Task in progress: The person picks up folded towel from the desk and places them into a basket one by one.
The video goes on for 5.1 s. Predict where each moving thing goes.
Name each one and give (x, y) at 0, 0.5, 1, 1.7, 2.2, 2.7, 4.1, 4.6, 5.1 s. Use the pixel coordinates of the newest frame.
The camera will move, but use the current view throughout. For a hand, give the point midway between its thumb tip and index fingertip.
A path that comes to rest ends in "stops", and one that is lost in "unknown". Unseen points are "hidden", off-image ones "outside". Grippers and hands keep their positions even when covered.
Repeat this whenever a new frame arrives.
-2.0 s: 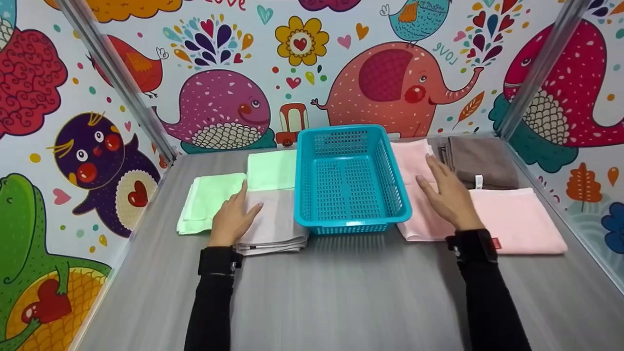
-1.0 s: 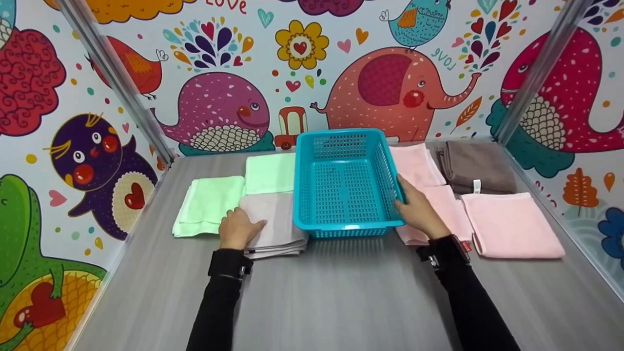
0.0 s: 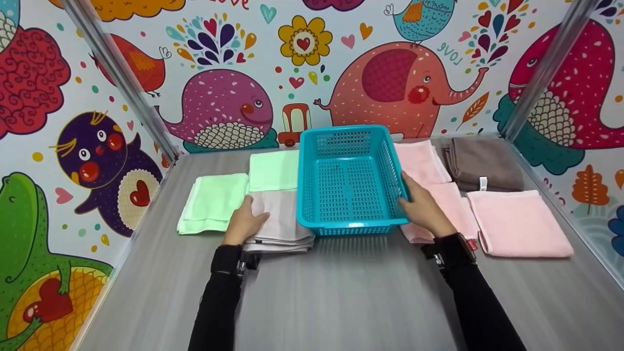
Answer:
light gray folded towel: (277, 220) (275, 220) (276, 223) (279, 224) (278, 223) (272, 211) (339, 172) (342, 177) (345, 149)
left hand: (259, 208) (255, 200) (259, 215) (262, 216) (258, 213) (259, 199) (318, 160) (314, 165) (314, 140)

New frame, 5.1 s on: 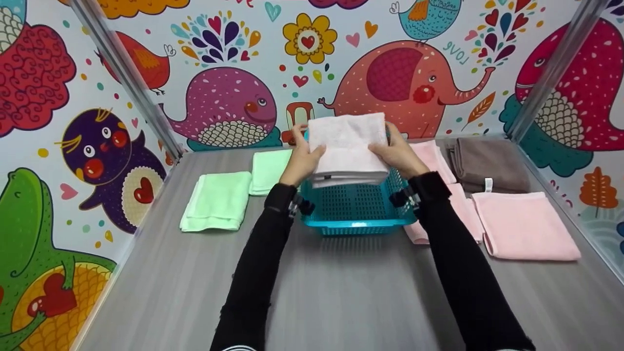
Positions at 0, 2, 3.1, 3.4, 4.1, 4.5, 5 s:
light gray folded towel: (348, 148) (348, 170) stops
left hand: (317, 138) (330, 177) (336, 164) (345, 150) (301, 162) (265, 183) (213, 203)
right hand: (377, 136) (364, 176) (365, 168) (363, 155) (396, 156) (399, 170) (400, 169)

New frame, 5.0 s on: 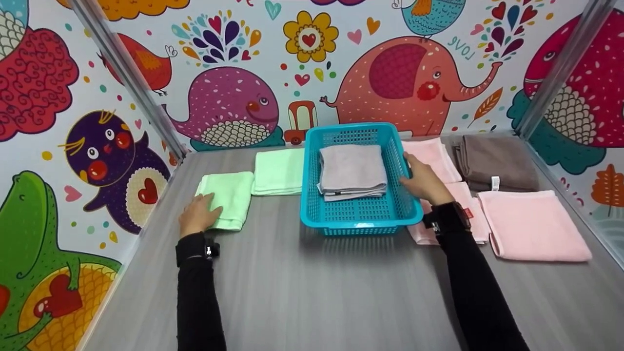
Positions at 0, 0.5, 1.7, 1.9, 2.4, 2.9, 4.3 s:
light green folded towel: (221, 200) (220, 217) (276, 224) (279, 225) (281, 224) (272, 207) (354, 174)
left hand: (216, 203) (212, 226) (255, 216) (263, 220) (265, 216) (266, 196) (334, 160)
right hand: (403, 169) (402, 169) (403, 168) (403, 169) (401, 169) (401, 169) (373, 154)

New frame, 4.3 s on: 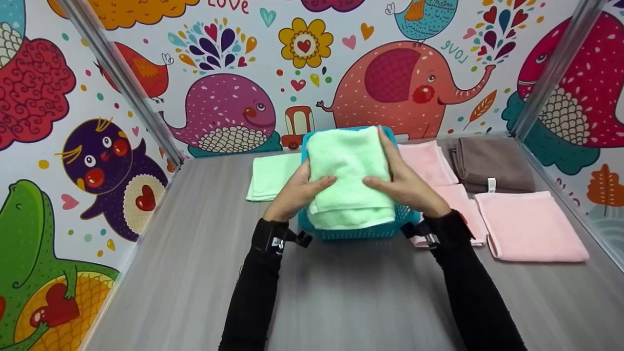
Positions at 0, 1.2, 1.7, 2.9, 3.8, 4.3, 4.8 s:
light green folded towel: (349, 177) (348, 148) (347, 141) (348, 168) stops
left hand: (330, 164) (334, 148) (335, 142) (335, 170) (336, 171) (340, 145) (282, 147)
right hand: (369, 158) (362, 151) (360, 142) (363, 172) (363, 174) (365, 157) (398, 154)

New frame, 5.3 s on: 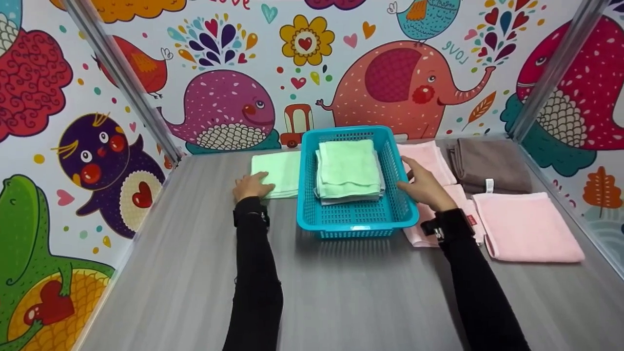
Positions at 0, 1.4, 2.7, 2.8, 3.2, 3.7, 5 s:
pale mint folded towel: (277, 175) (275, 229) (277, 229) (276, 224) (265, 200) (299, 174) (349, 155)
left hand: (270, 183) (263, 241) (266, 230) (268, 227) (258, 200) (298, 179) (330, 154)
right hand: (400, 174) (400, 174) (399, 174) (400, 174) (400, 174) (394, 158) (379, 137)

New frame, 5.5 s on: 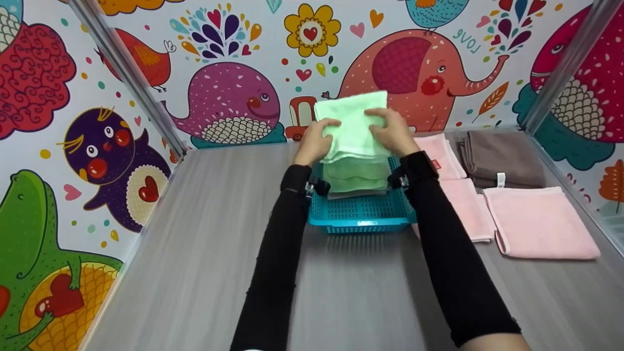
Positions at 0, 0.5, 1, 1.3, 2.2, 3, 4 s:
pale mint folded towel: (352, 127) (354, 156) stops
left hand: (334, 135) (336, 158) (338, 161) (338, 161) (339, 165) (339, 162) (313, 175)
right hand: (366, 125) (371, 154) (372, 157) (369, 159) (368, 163) (369, 160) (378, 135)

